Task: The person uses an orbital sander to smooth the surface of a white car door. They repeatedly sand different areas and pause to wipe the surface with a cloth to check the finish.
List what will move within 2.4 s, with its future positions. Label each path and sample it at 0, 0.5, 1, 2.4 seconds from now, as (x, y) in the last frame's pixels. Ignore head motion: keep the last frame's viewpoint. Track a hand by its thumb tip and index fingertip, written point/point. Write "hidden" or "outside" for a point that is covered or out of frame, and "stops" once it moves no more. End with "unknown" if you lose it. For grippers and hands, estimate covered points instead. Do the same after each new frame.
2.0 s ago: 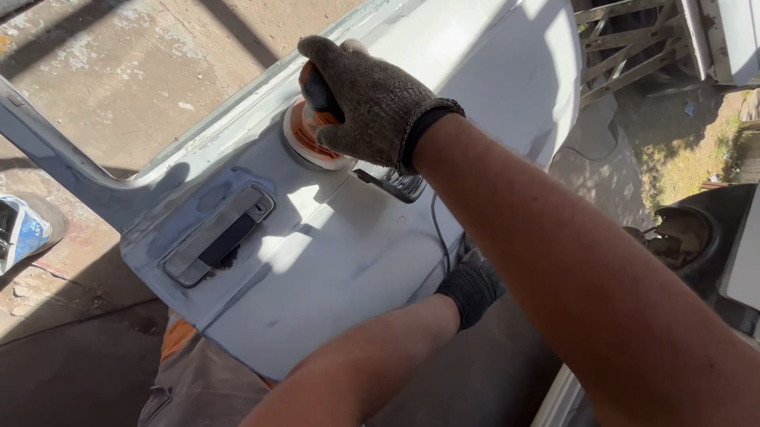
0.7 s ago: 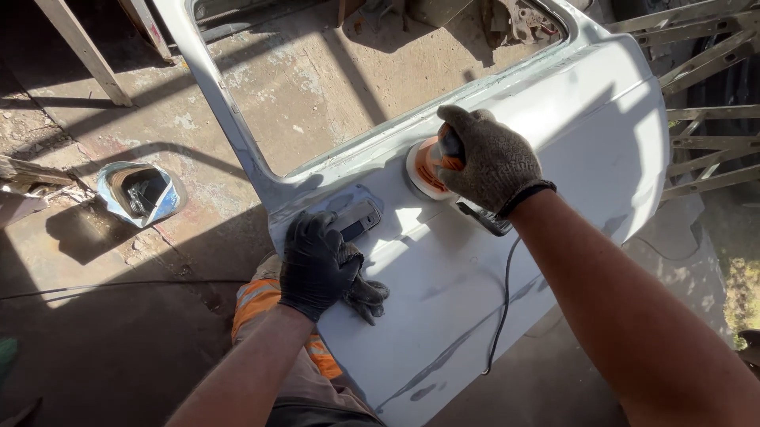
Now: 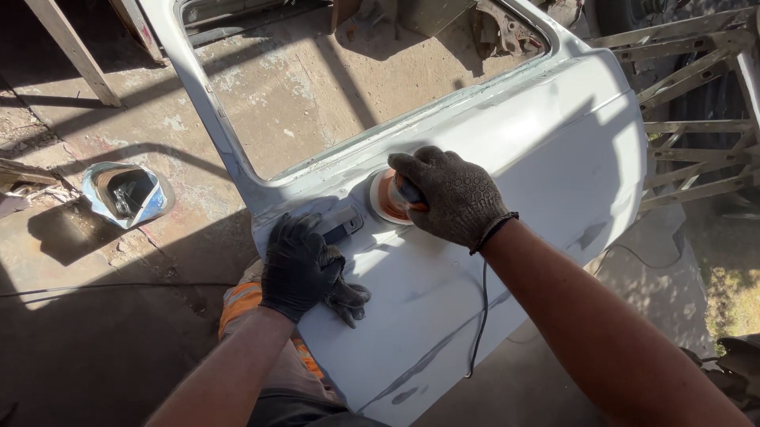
orange and white orbital sander: (398, 195) (425, 178) (440, 166) (461, 154)
right hand: (414, 208)/(395, 163) (434, 188)/(428, 140) (454, 178)/(448, 127) (464, 148)/(472, 100)

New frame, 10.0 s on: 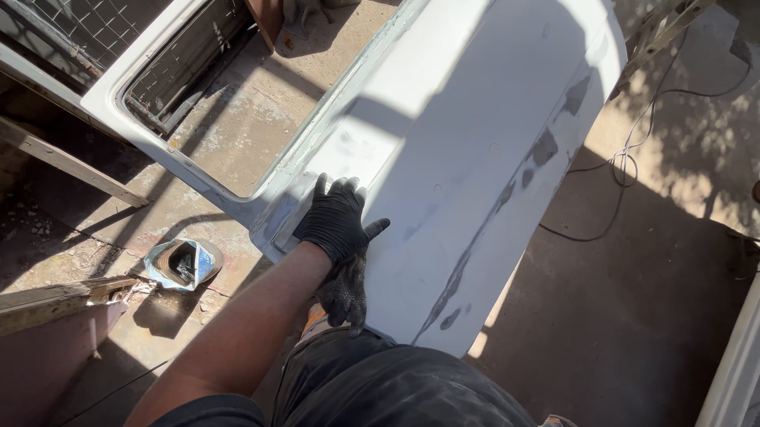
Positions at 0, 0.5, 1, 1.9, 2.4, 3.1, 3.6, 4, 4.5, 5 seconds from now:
orange and white orbital sander: hidden (542, 250) (366, 133) (359, 136) (345, 149) (345, 162) (336, 169) (344, 154) (336, 173) (351, 144)
left hand: (386, 225)/(360, 190) (342, 255)/(329, 237) (345, 253)/(325, 237) (351, 253)/(332, 237) stops
right hand: (529, 423)/(543, 389) (559, 258)/(560, 199) (373, 136)/(351, 98) (380, 137)/(352, 109) (373, 147)/(337, 126) (371, 155)/(342, 139) (362, 165)/(331, 146) (367, 154)/(344, 134) (362, 174)/(329, 148) (370, 144)/(343, 118)

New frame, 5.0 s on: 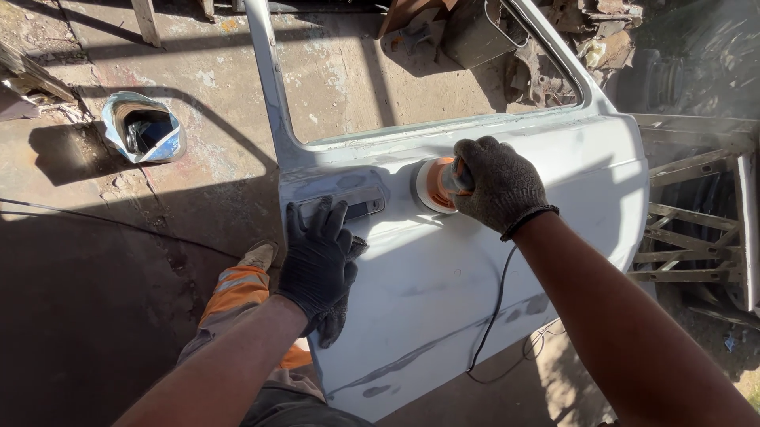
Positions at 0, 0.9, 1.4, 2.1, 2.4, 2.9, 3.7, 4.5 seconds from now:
orange and white orbital sander: (444, 183) (465, 179) (460, 173) (468, 155) (443, 170) (455, 170) (420, 191) (587, 279)
right hand: (459, 197)/(459, 159) (479, 193)/(471, 152) (476, 188)/(470, 147) (476, 166)/(479, 116) (461, 178)/(462, 136) (471, 186)/(469, 148) (442, 208)/(433, 172) (587, 284)/(622, 257)

